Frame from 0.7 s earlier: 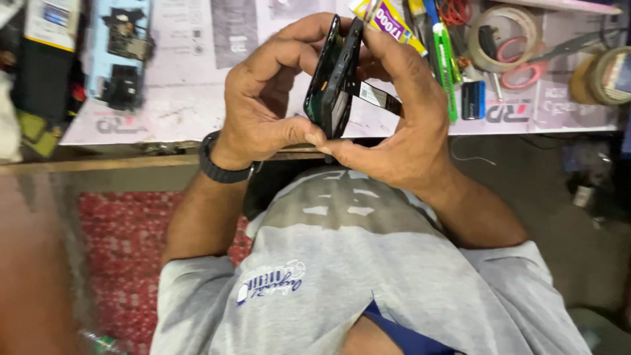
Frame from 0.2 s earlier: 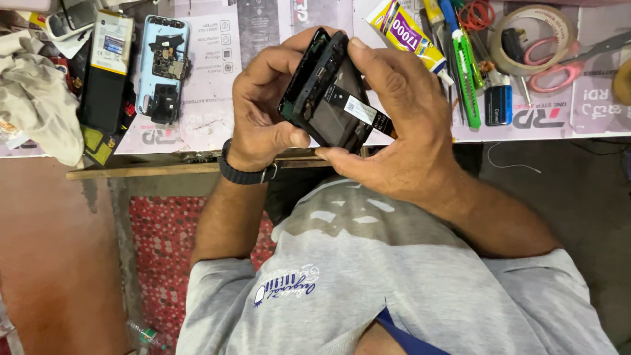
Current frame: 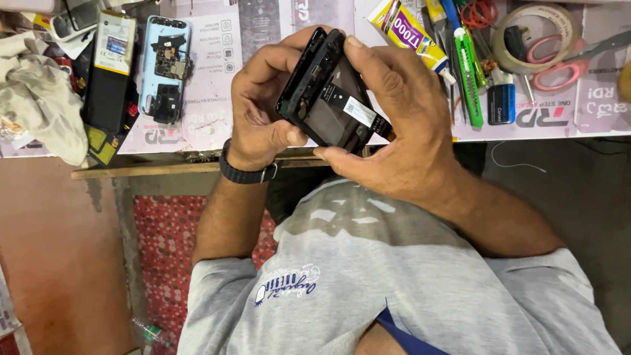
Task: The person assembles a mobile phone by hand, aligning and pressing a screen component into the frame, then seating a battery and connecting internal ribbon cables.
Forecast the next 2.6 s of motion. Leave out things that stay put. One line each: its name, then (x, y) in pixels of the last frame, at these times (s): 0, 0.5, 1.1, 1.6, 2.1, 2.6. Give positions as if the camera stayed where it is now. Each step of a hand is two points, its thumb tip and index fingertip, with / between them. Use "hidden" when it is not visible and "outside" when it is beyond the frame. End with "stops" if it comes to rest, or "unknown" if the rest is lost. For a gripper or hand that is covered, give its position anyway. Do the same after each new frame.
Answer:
black phone frame with ribbon cable: (335, 99) (333, 96) (321, 83) (332, 79) stops
phone screen panel with green backing: (300, 75) (294, 67) (283, 42) (302, 68) (303, 62) (301, 49)
left hand: (300, 143)/(305, 74) (290, 139)/(305, 68) (277, 114)/(297, 38) (295, 104)/(298, 49) (301, 107)/(304, 54) (301, 111)/(303, 49)
right hand: (328, 146)/(352, 45) (323, 146)/(344, 43) (315, 134)/(345, 32) (325, 125)/(358, 22) (318, 124)/(356, 22) (316, 122)/(353, 27)

